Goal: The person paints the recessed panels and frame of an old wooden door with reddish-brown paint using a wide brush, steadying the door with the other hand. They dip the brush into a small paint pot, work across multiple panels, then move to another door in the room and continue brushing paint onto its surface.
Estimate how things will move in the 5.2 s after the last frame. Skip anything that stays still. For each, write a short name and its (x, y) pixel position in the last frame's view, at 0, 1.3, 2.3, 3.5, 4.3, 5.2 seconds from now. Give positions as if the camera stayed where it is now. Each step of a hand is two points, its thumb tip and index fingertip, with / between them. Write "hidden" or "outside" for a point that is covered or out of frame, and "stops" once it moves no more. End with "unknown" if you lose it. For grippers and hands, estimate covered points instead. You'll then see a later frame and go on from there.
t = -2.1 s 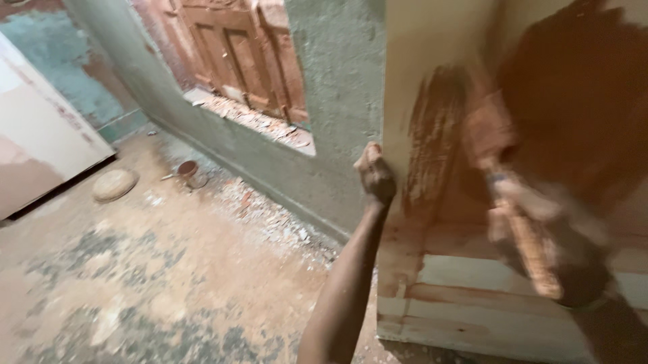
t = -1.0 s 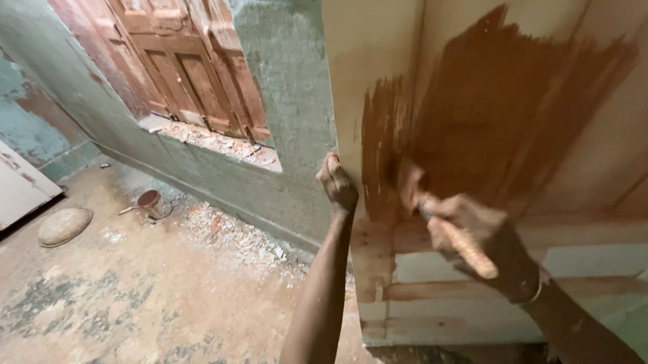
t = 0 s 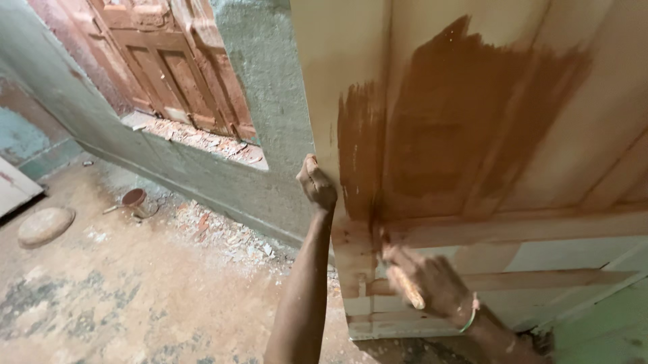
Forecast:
wide paintbrush with wooden handle: (393, 261) (388, 174) (368, 185) (371, 209) (373, 177) (368, 199)
left hand: (308, 160)/(324, 164) (335, 199)/(345, 195) (313, 194)/(311, 174) (314, 204)/(314, 184) (313, 201)/(313, 179) (314, 185)/(312, 160)
right hand: (392, 271)/(390, 254) (394, 212)/(390, 186) (374, 210)/(371, 199) (376, 227)/(376, 217) (375, 204)/(381, 191) (385, 228)/(367, 220)

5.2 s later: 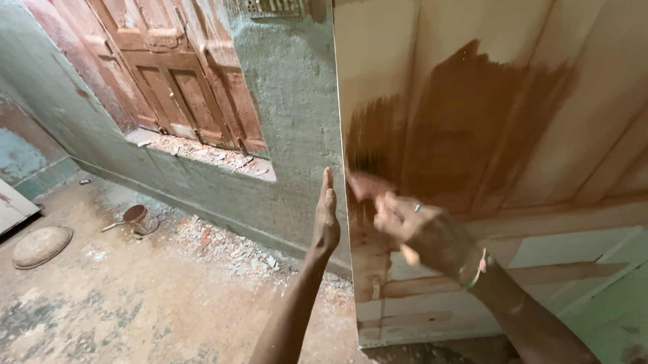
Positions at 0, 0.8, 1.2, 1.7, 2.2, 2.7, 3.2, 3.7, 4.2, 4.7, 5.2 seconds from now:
wide paintbrush with wooden handle: (383, 202) (399, 192) (402, 200) (391, 251) (387, 261) (396, 260) (392, 254) (383, 257) (376, 258) (391, 247) (398, 243)
left hand: (330, 191)/(325, 169) (319, 127)/(306, 101) (317, 129)/(306, 105) (324, 164)/(316, 143) (325, 184)/(320, 163) (331, 189)/(326, 169) (328, 191)/(323, 170) (326, 193)/(321, 173) (327, 194)/(319, 172) (331, 195)/(324, 173) (338, 193)/(329, 172)
right hand: (400, 229)/(383, 221) (405, 204)/(393, 196) (415, 222)/(389, 209) (400, 252)/(389, 250) (395, 264)/(385, 260) (394, 258)/(386, 251) (396, 250)/(380, 244) (385, 254)/(377, 253) (373, 261)/(370, 257) (394, 266)/(389, 257) (398, 259)/(389, 247)

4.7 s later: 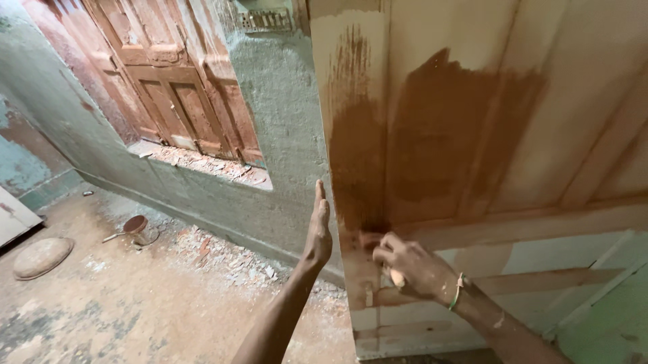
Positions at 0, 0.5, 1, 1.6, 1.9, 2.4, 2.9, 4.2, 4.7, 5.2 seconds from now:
wide paintbrush with wooden handle: (383, 253) (388, 249) (384, 236) (381, 229) (381, 300) (452, 296) (613, 349) outside outside outside
left hand: (322, 201)/(316, 180) (329, 199)/(321, 179) (326, 202)/(319, 182) (328, 202)/(324, 182) (329, 209)/(327, 188) (338, 242)/(330, 214) (492, 295)/(478, 243) outside outside outside
right hand: (386, 271)/(381, 263) (388, 264)/(380, 252) (382, 260)/(376, 239) (379, 258)/(370, 242) (386, 309)/(373, 299) (481, 303)/(467, 293) outside/(636, 362) outside outside outside

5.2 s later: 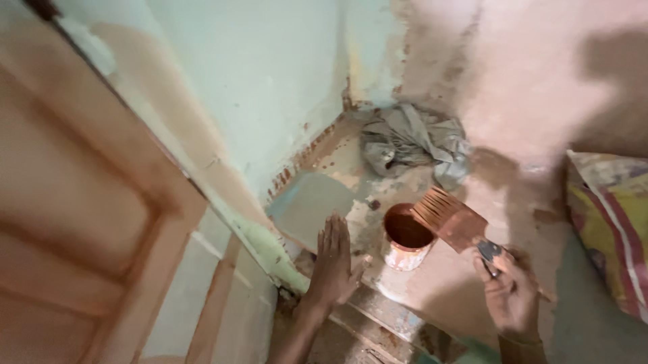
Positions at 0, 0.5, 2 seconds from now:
wide paintbrush with wooden handle: (480, 243) (378, 236) outside
left hand: (365, 258)/(340, 220) (233, 356)/(171, 344) unknown
right hand: (507, 258)/(505, 247) (382, 221)/(367, 218) outside

